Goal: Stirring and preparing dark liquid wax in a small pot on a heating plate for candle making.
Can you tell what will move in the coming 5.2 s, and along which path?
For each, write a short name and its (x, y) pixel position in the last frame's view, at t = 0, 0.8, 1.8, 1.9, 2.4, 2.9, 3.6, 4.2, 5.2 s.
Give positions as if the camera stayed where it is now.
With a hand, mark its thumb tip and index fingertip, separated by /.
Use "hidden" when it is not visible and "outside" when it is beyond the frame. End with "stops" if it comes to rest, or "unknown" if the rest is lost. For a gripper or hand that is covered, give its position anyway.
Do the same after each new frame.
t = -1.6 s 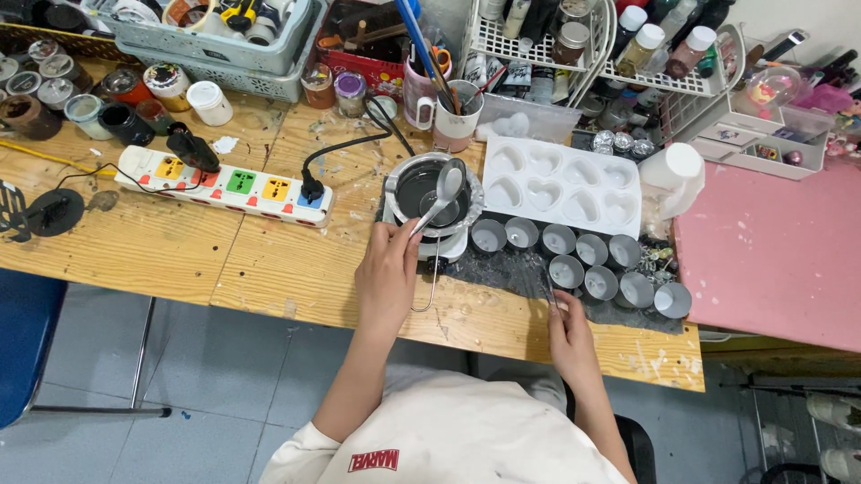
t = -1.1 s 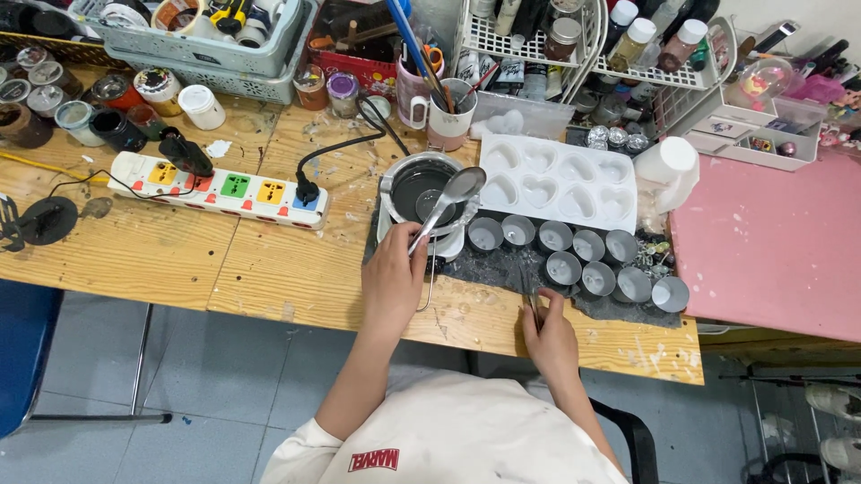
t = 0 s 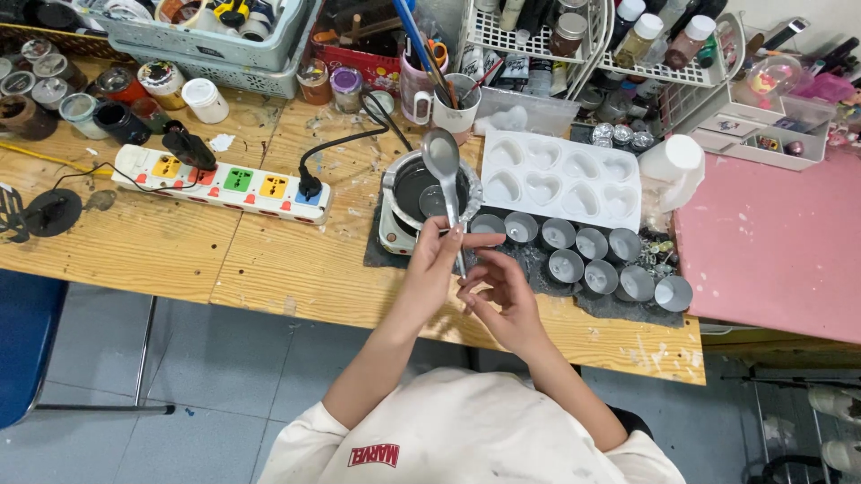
metal spoon: (449, 192) (495, 189) (470, 189) (470, 188) (456, 202) (463, 198) (474, 186) (463, 196) (472, 196)
left hand: (452, 224)/(464, 228) (458, 299)/(472, 286) (424, 270)/(437, 268) (421, 258)/(441, 256) (420, 249)/(448, 260) stops
right hand: (467, 298)/(480, 256) (539, 209)/(531, 204) (511, 184)/(500, 184) (502, 187)/(494, 187) (465, 196)/(461, 196) (501, 181)/(489, 185) (518, 181)/(507, 183) (478, 198)/(476, 199) (523, 176)/(505, 185)

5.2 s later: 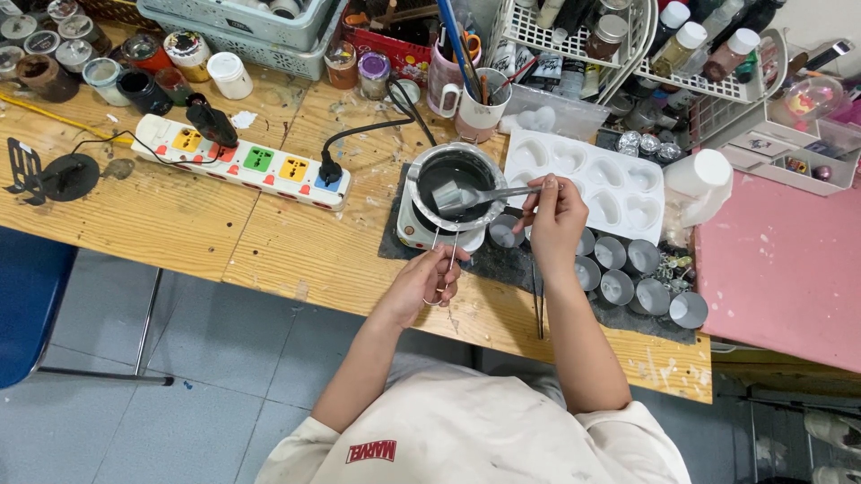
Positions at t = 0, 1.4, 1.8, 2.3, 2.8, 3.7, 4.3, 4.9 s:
metal spoon: (495, 195) (486, 212) (489, 196) (512, 171) (507, 194) (524, 195) (533, 187) (531, 180)
small aluminum tealight cup: (449, 198) (464, 181) (461, 181) (457, 197) stops
right hand: (550, 179)/(531, 186) (515, 205)/(505, 210) (547, 189)/(527, 193) (552, 196)/(541, 192) (528, 226)/(522, 217) (563, 233)/(558, 228) (572, 220)/(563, 216) (577, 197)/(562, 194)

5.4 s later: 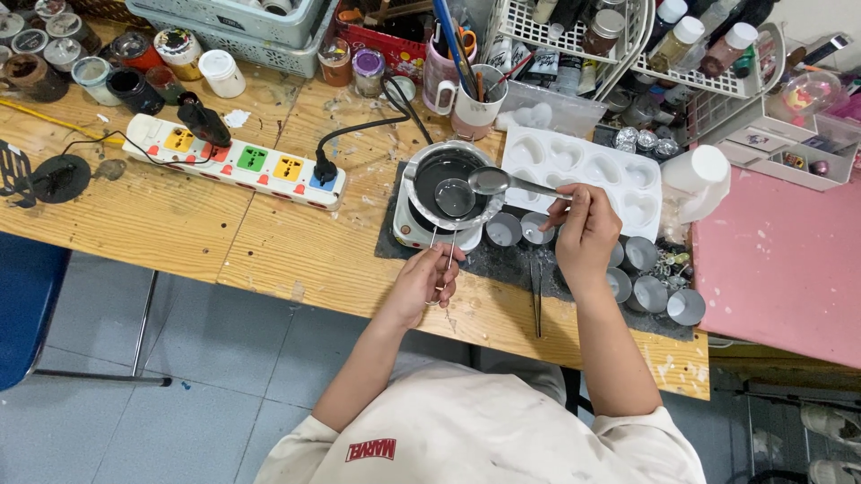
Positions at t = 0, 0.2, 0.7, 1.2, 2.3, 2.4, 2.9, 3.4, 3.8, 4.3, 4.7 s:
metal spoon: (522, 186) (533, 178) (532, 186) (561, 194) (522, 293) (519, 293) (507, 292) stops
metal tweezers: (535, 296) (535, 296) (535, 296) (535, 296) (535, 296) (535, 296) (549, 303) (570, 273) (509, 198) (484, 170) (494, 159)
right hand: (578, 190)/(561, 193) (590, 190)/(572, 190) (604, 182)/(582, 186) (611, 231)/(597, 225) (518, 336)/(510, 316) (507, 348)/(505, 319) (555, 320)/(563, 317) (559, 272)/(563, 262) (508, 196)/(515, 187) (476, 178)/(478, 162) (491, 158)/(498, 142)

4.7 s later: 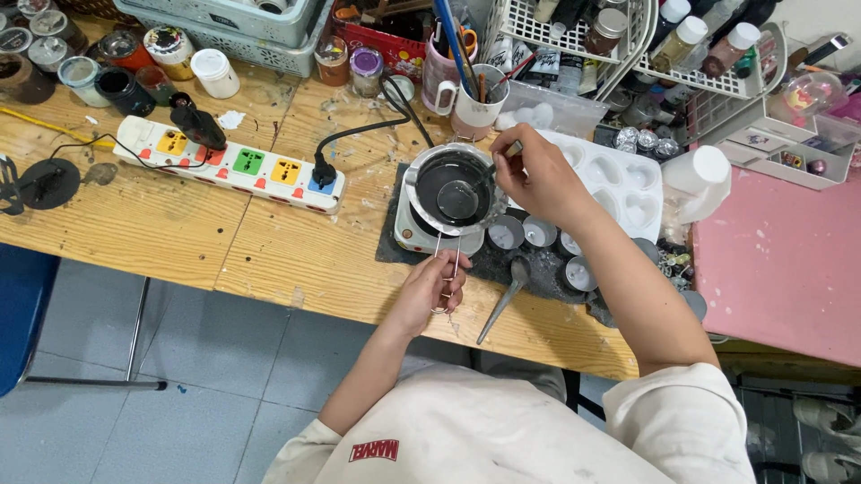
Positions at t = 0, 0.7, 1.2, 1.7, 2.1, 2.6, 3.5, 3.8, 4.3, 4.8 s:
metal tweezers: (496, 164) (525, 158) (715, 221) (728, 263) (727, 273) (716, 272) (502, 193) (474, 183) (498, 171) (506, 173)
small wick tab: hidden (488, 179) (647, 214) (689, 255) hidden hidden hidden hidden hidden hidden
right hand: (494, 163)/(501, 147) (525, 151)/(537, 138) (735, 216)/(748, 216) (738, 258)/(744, 260) (733, 276)/(738, 269) (726, 271)/(722, 267) (487, 198)/(498, 187) (464, 197)/(472, 187) (482, 182)/(490, 169) (489, 182)/(501, 172)

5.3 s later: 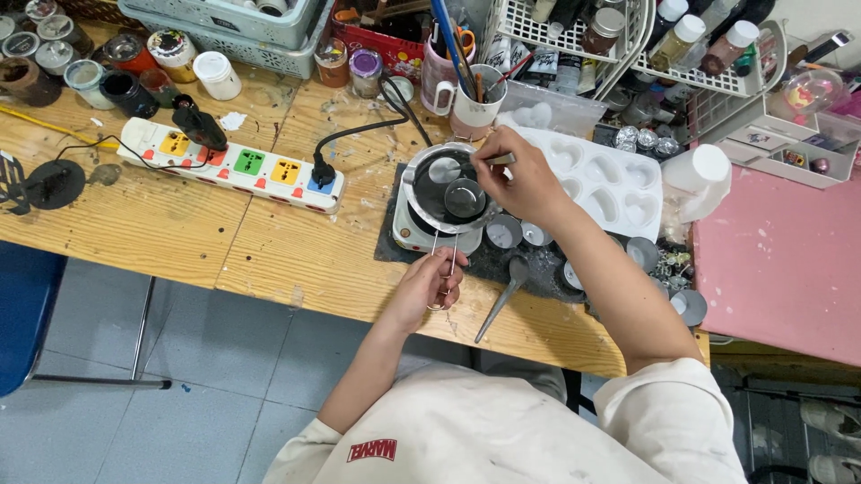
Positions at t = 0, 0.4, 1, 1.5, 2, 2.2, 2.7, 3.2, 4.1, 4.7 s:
metal tweezers: (494, 161) (493, 160) (499, 162) (489, 178) (497, 179) (496, 179) (498, 173) (514, 163) (512, 176) (516, 170)
small aluminum tealight cup: (464, 199) (463, 199) (458, 203) (465, 185) (464, 150) (461, 148) (463, 140) (471, 166) (476, 145) (477, 136)
right hand: (476, 164)/(485, 153) (477, 168)/(489, 158) (484, 173)/(493, 163) (493, 187)/(489, 175) (500, 186)/(494, 197) (496, 185)/(492, 200) (498, 182)/(493, 199) (512, 167)/(519, 160) (514, 182)/(510, 196) (514, 176)/(509, 193)

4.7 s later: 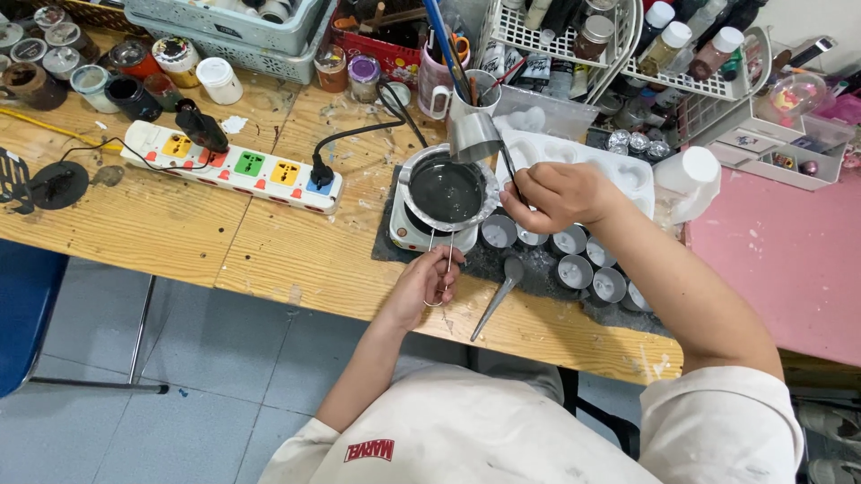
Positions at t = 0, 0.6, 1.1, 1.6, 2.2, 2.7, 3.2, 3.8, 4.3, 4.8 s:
metal tweezers: (511, 169) (550, 166) (606, 212) (578, 271) (602, 255) (540, 216) (570, 211) (515, 165) (519, 173) (533, 276)
small aluminum tealight cup: (474, 137) (497, 179) (546, 221) (547, 265) (550, 258) stops
small aluminum tealight cup: (498, 231) (498, 231) (498, 231) (498, 231) (498, 231) (498, 231) (516, 217) (464, 178) (457, 188) (457, 192)
right hand: (510, 176)/(504, 191) (546, 162)/(556, 149) (600, 207)/(609, 199) (568, 268)/(575, 260) (589, 249)/(601, 244) (528, 215)/(536, 209) (566, 205)/(580, 198) (508, 160)/(525, 150) (514, 168)/(532, 162) (523, 269)/(523, 259)

